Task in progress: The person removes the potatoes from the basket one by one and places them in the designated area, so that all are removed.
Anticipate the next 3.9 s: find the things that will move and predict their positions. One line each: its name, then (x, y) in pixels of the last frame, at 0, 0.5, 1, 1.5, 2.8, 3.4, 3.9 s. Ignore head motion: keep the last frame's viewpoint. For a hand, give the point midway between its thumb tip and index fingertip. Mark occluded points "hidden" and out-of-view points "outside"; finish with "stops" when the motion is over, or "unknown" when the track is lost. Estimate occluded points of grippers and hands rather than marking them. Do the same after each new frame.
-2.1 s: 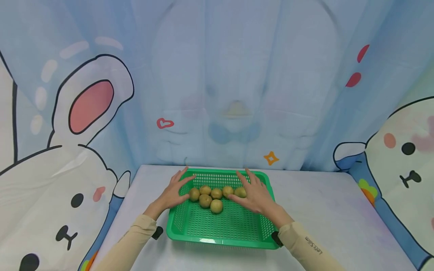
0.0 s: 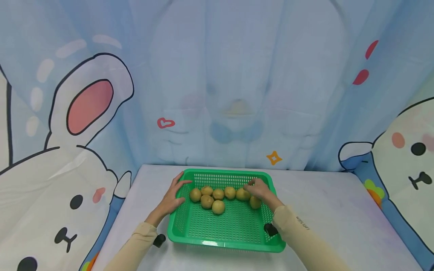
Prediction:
small yellow potato: (255, 202) (255, 202) (253, 203) (251, 200) (293, 191) (297, 202) (298, 205)
right hand: (258, 184) (260, 189) (262, 192) (262, 190) (305, 184) (310, 194) (310, 196)

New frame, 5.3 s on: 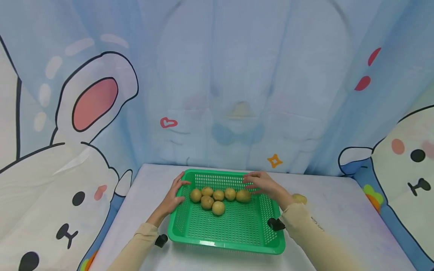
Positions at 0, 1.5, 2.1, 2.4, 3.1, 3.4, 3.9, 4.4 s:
yellow-brown potato: (230, 194) (230, 194) (230, 193) (230, 194) (230, 212) (231, 213) (233, 208) (251, 193)
right hand: (255, 176) (239, 194) (245, 189) (245, 190) (239, 201) (238, 203) (242, 197) (262, 182)

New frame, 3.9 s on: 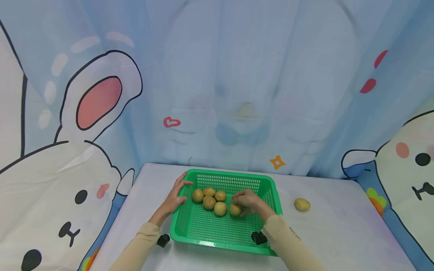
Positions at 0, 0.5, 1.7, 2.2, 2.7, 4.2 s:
yellow-brown potato: (235, 209) (255, 194) (303, 220) (301, 222) (309, 225) (309, 225)
right hand: (245, 198) (264, 184) (313, 208) (309, 211) (312, 199) (260, 187)

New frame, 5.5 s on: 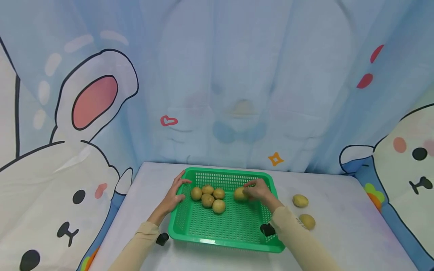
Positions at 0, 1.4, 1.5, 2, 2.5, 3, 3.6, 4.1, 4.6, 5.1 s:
large oval yellow potato: (241, 194) (298, 213) (301, 219) (301, 233) (303, 236) (303, 233) stops
right hand: (255, 187) (314, 207) (316, 212) (316, 225) (317, 228) (309, 200) (263, 179) (246, 184) (236, 189) (233, 186)

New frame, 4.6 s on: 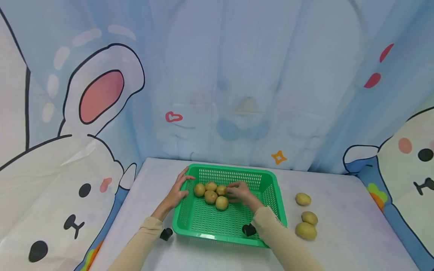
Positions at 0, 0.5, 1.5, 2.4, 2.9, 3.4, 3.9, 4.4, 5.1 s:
roundish yellow potato: (222, 190) (222, 190) (240, 189) (289, 205) (300, 231) (301, 245) stops
right hand: (239, 187) (236, 184) (254, 182) (301, 200) (312, 224) (312, 236) (312, 241) (313, 222) (260, 179)

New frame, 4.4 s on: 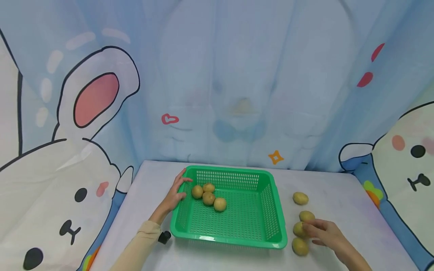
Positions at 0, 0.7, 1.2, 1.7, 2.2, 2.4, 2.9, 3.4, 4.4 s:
pale yellow potato: (220, 204) (220, 204) (220, 204) (219, 204) (220, 202) (224, 198) (262, 185) (308, 186) (329, 211)
right hand: (311, 220) (258, 179) (234, 182) (229, 194) (230, 191) (236, 186) (273, 174) (319, 175) (340, 201)

